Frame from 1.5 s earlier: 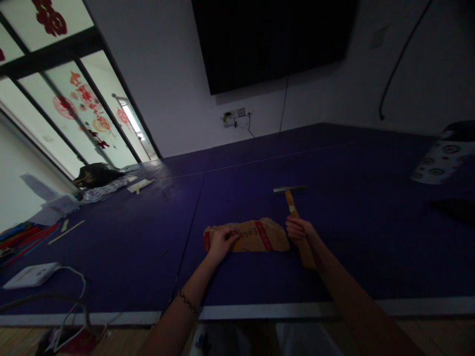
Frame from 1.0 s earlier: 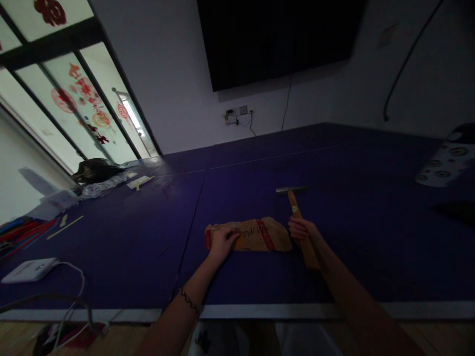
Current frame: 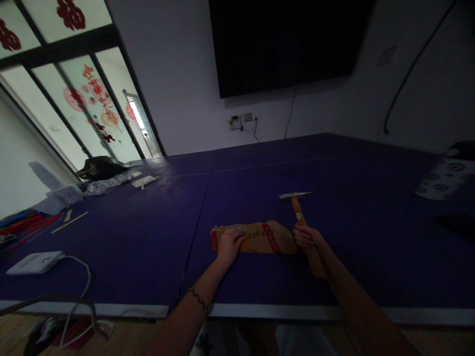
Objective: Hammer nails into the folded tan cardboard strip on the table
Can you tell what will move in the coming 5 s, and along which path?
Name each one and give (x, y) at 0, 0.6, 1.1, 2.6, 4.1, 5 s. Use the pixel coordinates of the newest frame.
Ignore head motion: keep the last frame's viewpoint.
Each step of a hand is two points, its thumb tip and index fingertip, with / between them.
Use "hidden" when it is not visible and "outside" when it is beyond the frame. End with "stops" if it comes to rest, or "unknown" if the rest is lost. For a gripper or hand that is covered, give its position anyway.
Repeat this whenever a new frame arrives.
wooden-handled hammer: (303, 224) (302, 224) (302, 225) (299, 234) (270, 263) (302, 221)
right hand: (294, 226)/(307, 236) (293, 226)/(307, 236) (291, 227)/(306, 237) (286, 241)/(289, 243) (269, 278)/(268, 280) (292, 225)/(294, 232)

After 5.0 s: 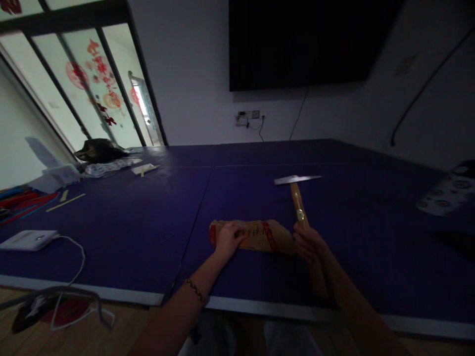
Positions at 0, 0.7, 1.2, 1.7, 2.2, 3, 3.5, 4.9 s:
wooden-handled hammer: (304, 223) (305, 227) (307, 228) (306, 227) (301, 229) (299, 228) (274, 259) (261, 264)
left hand: (245, 238)/(244, 234) (175, 237)/(181, 229) (175, 233)/(181, 231) (234, 230)/(234, 232) (236, 234)/(236, 234) (236, 234)/(237, 235) stops
right hand: (293, 227)/(294, 234) (293, 220)/(298, 234) (294, 221)/(303, 237) (294, 226)/(301, 237) (290, 227)/(299, 238) (291, 229)/(298, 239) (262, 273)/(272, 279) (254, 274)/(261, 282)

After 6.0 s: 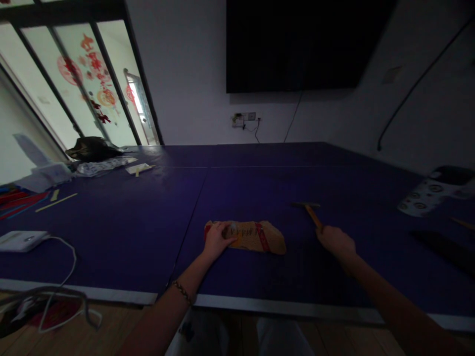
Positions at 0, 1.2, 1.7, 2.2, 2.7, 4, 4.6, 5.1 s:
wooden-handled hammer: (322, 229) (328, 237) stops
left hand: (236, 239)/(231, 226) (234, 246)/(224, 222) (234, 247)/(224, 225) (234, 248)/(225, 224) (233, 248)/(225, 223) (216, 289)/(215, 299) stops
right hand: (316, 230)/(323, 237) (259, 234)/(256, 237) (264, 236)/(259, 238) (264, 236)/(258, 238) (271, 239)/(267, 232) (296, 308)/(293, 307) stops

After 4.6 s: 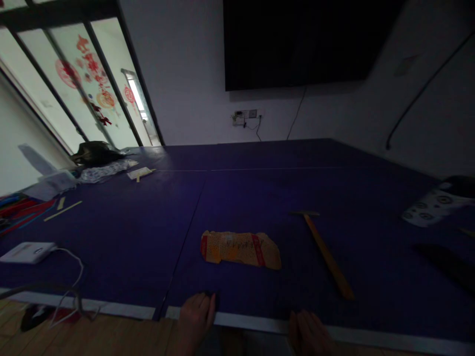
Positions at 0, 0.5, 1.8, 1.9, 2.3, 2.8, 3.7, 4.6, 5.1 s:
tan cardboard strip with red tape: (241, 248) (241, 248) (241, 248) (241, 248) (241, 248) (240, 247) (240, 250) (261, 256) (289, 258)
left hand: (212, 298)/(210, 310) (212, 298)/(210, 311) (212, 297)/(211, 310) (213, 297)/(211, 309) (216, 282)/(228, 277) (222, 265)/(236, 263) (211, 251)/(221, 253) (228, 239)/(238, 243) (254, 242)/(265, 250)
right hand: (293, 318)/(288, 318) (292, 317)/(291, 318) (291, 316)/(289, 315) (292, 316)/(288, 315) (287, 243)/(283, 251) (248, 236)/(246, 232) (251, 235)/(252, 243) (276, 253)/(269, 262) (307, 255)/(298, 263)

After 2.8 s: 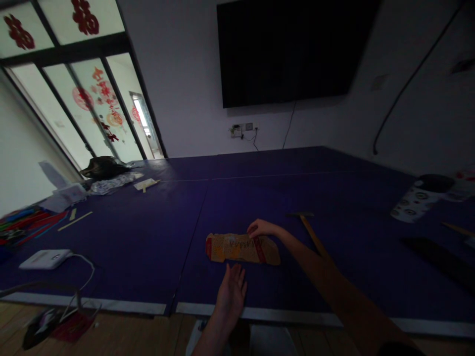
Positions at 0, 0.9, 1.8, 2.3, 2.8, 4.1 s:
tan cardboard strip with red tape: (243, 248) (243, 252) (262, 255) (289, 257) (296, 258) (302, 257)
left hand: (227, 267)/(239, 264) (215, 253)/(225, 256) (231, 242)/(241, 247) (255, 244)/(267, 252) (262, 245)/(274, 251) (268, 246)/(279, 250)
right hand: (250, 239)/(247, 236) (253, 238)/(254, 246) (277, 253)/(270, 263) (305, 254)/(299, 263) (326, 264)/(326, 259) (318, 303)/(330, 286)

